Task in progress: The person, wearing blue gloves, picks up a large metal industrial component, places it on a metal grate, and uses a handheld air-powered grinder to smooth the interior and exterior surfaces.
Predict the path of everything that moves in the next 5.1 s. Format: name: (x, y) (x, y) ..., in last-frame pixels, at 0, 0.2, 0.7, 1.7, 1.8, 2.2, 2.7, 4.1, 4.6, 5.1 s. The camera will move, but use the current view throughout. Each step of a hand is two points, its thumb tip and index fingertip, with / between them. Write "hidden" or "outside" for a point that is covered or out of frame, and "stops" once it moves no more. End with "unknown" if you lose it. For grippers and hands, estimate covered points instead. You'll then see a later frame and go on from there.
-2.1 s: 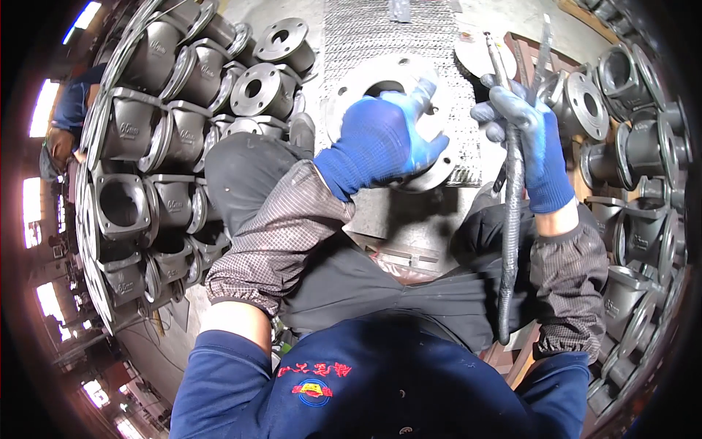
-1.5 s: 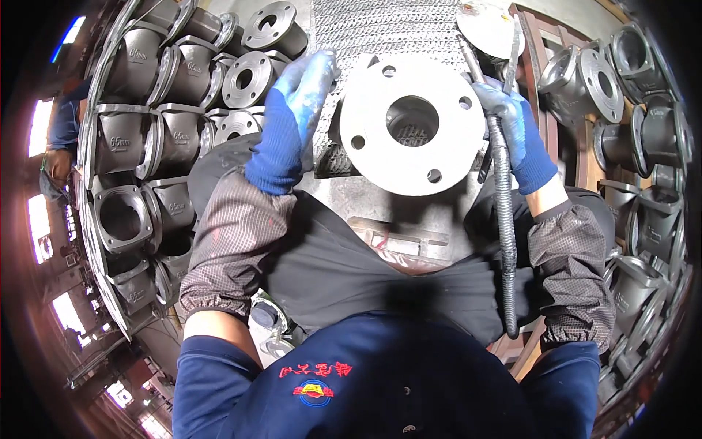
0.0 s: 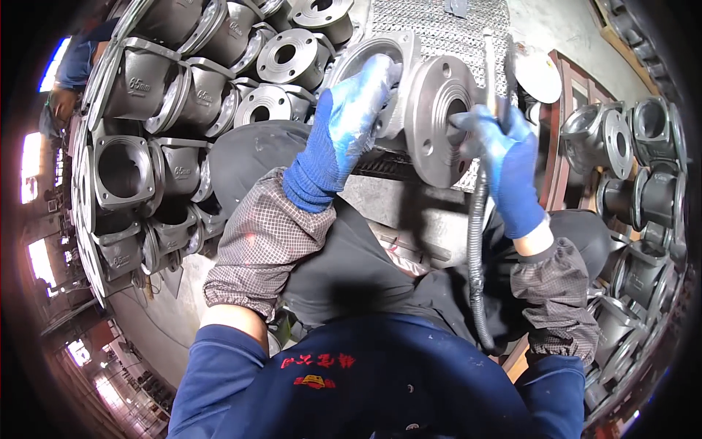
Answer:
flanged cast metal valve body: (408, 110) (421, 113) (443, 120) (437, 110) (429, 112) (428, 124) (435, 126) (418, 93) (415, 87) (426, 113)
air pencil grinder with black hose: (488, 126) (494, 148) (495, 175) (492, 160) (485, 166) (480, 191) (480, 200) (473, 161) (485, 140) (511, 140)
long flat metal file: (507, 99) (513, 123) (519, 140) (513, 125) (504, 129) (495, 153) (496, 162) (489, 117) (505, 88) (524, 90)
left hand: (388, 93)/(398, 66) (365, 84)/(382, 49) (391, 87)/(398, 86) (390, 78)/(388, 59) (389, 85)/(374, 60) (384, 122)/(394, 102) (401, 119)/(416, 100) (363, 39)/(380, 44) (352, 51)/(367, 49) (362, 40)/(382, 40)
right hand: (480, 105)/(476, 99) (491, 120)/(485, 113) (500, 140)/(494, 138) (499, 122)/(484, 122) (488, 123)/(473, 123) (480, 151)/(467, 150) (481, 159)/(469, 164) (477, 113)/(465, 116) (484, 88)/(470, 87) (516, 83)/(489, 82)

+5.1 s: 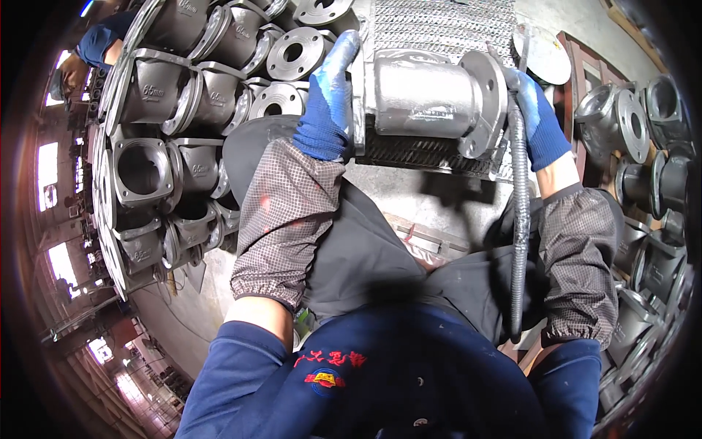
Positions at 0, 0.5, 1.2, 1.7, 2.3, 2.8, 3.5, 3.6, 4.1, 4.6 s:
flanged cast metal valve body: (422, 99) (417, 74) (404, 92) (400, 94) (413, 95) (413, 95) (414, 92) (415, 95) (410, 93) (407, 95)
air pencil grinder with black hose: (514, 121) (497, 115) (483, 151) (466, 142) (421, 170) (397, 165) (425, 153) (423, 162) (470, 143) (461, 161)
long flat metal file: (522, 68) (511, 69) (515, 155) (492, 134) (455, 166) (418, 151) (429, 142) (427, 146) (495, 150) (477, 164)
left hand: (347, 34)/(369, 32) (352, 28)/(362, 23) (335, 52)/(355, 61) (334, 54)/(350, 59) (342, 55)/(353, 51) (344, 59)/(351, 54) (341, 57)/(356, 57) (346, 61)/(361, 56) (334, 57)/(353, 57) (332, 55)/(352, 56)
right hand: (512, 61)/(487, 63) (495, 72)/(477, 71) (489, 152)/(472, 136) (467, 132)/(453, 123) (422, 177)/(416, 156) (391, 160)/(389, 144) (419, 157)/(415, 136) (418, 164)/(413, 145) (467, 142)/(466, 126) (455, 163)/(460, 144)

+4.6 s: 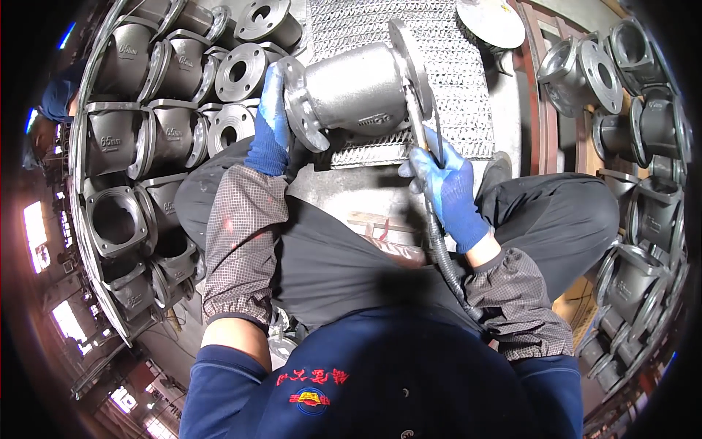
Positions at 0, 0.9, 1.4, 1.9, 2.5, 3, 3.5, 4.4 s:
air pencil grinder with black hose: (422, 148) (374, 138) (355, 117) (364, 115) (357, 111) (366, 134) (454, 129) (473, 90)
long flat metal file: (440, 148) (383, 123) (359, 109) (372, 109) (366, 105) (378, 123) (457, 72) (502, 58)
left hand: (270, 66)/(293, 62) (281, 82)/(302, 73) (277, 84)/(297, 73) (278, 83)/(300, 71) (275, 84)/(299, 74) (276, 82)/(299, 73) (279, 77)/(301, 74) (295, 59)/(304, 32)
right hand: (415, 151)/(419, 130) (366, 147)/(359, 118) (347, 123)/(338, 99) (357, 122)/(349, 99) (349, 117)/(341, 96) (364, 142)/(354, 118) (437, 75)/(439, 65) (469, 57)/(469, 51)

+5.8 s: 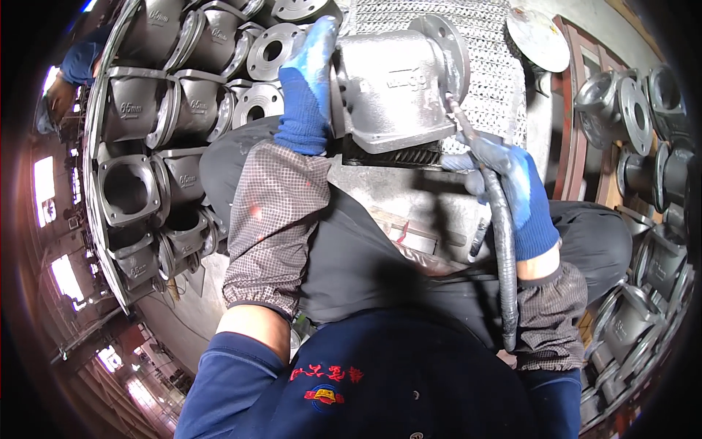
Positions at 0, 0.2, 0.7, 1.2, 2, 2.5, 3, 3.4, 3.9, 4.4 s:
flanged cast metal valve body: (395, 88) (394, 87) (377, 88) (378, 89) (375, 88) (396, 91) (420, 91) (421, 78) (455, 81) (447, 100)
air pencil grinder with black hose: (485, 162) (492, 152) (495, 154) (433, 161) (433, 163) (514, 153) (501, 151) (568, 117) (573, 127) (554, 118)
long flat metal file: (496, 187) (526, 149) (531, 147) (466, 159) (466, 159) (546, 146) (520, 128) (593, 99) (590, 115) (570, 95)
left hand: (323, 37)/(329, 27) (321, 31)/(334, 32) (291, 42)/(307, 44) (296, 45)/(308, 43) (292, 44)/(302, 46) (344, 68)/(340, 29) (377, 34)/(382, 36) (418, 26)/(375, 19) (437, 76)/(500, 51) (383, 69)/(414, 59)
right hand: (489, 141)/(467, 152) (501, 145)/(482, 136) (506, 138)/(483, 135) (436, 163)/(429, 138) (433, 164)/(428, 142) (524, 133)/(507, 122) (507, 128)/(487, 122) (574, 105)/(549, 86) (574, 99)/(551, 94) (544, 95)/(533, 76)

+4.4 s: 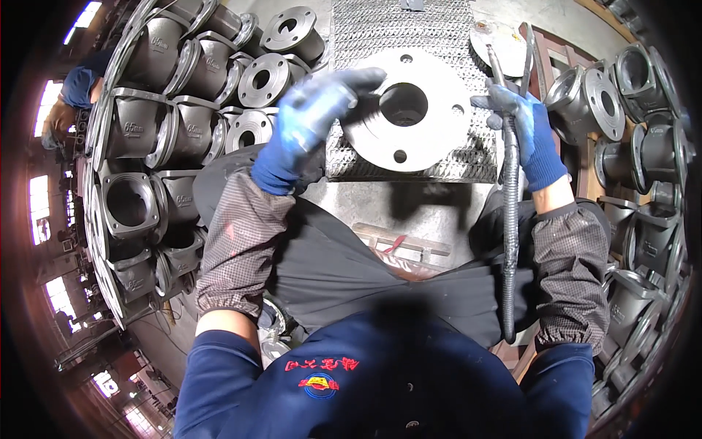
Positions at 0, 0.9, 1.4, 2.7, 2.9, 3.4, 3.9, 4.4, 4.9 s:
flanged cast metal valve body: (404, 112) (341, 137) (334, 155) (413, 131) (413, 131) (413, 131) (413, 131) (421, 123) (352, 120)
air pencil grinder with black hose: (507, 115) (386, 99) (377, 125) (429, 202) (440, 208) (447, 187) (457, 210) stops
long flat metal file: (523, 93) (402, 82) (397, 110) (451, 189) (460, 175) (471, 196) (487, 221) (494, 132) (448, 121)
left hand: (347, 91)/(375, 81) (283, 115)/(305, 115) (286, 128)/(304, 125) (411, 176)/(435, 164) (410, 159)/(442, 161) (440, 172)/(454, 151) (362, 179)/(378, 179) (442, 70)/(426, 55) (307, 103)/(313, 88)
right hand: (498, 97)/(488, 83) (370, 100)/(359, 106) (353, 131)/(361, 135) (433, 210)/(411, 198) (448, 176)/(412, 187) (440, 211)/(448, 208) (490, 194)/(468, 201) (472, 120)/(471, 140) (421, 117)/(417, 122)

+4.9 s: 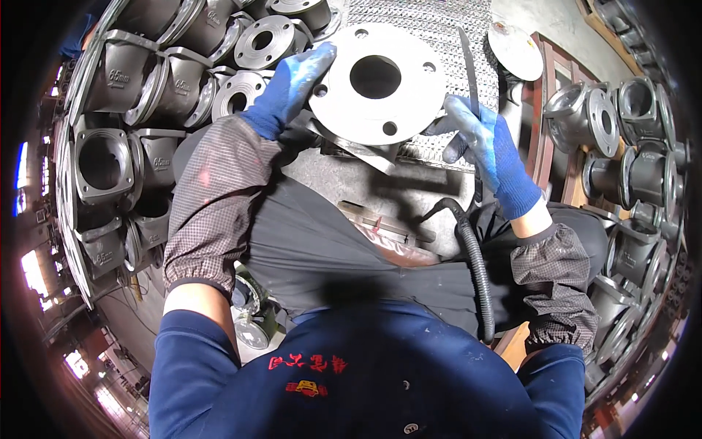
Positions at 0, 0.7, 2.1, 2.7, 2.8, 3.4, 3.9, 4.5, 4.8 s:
flanged cast metal valve body: (376, 90) (432, 133) (429, 130) (433, 131) (432, 130) (430, 131) (428, 131) (431, 133) (434, 132)
long flat metal file: (475, 110) (524, 154) (528, 157) (563, 156) (548, 138) (535, 142) (549, 151) (552, 162) (563, 158)
left hand: (334, 63)/(338, 51) (460, 120)/(446, 110) (470, 185)/(468, 132) (465, 151)/(466, 125) (472, 130)/(464, 111) (480, 101)/(458, 96) (481, 102)/(457, 96) (488, 108)/(462, 99) (489, 108)/(463, 101)
right hand: (452, 100)/(441, 105) (505, 149)/(494, 144) (510, 152)/(499, 155) (568, 139)/(552, 128) (560, 167)/(552, 147) (558, 155)/(538, 137) (540, 156)/(521, 135) (543, 162)/(533, 146) (556, 153)/(537, 137)

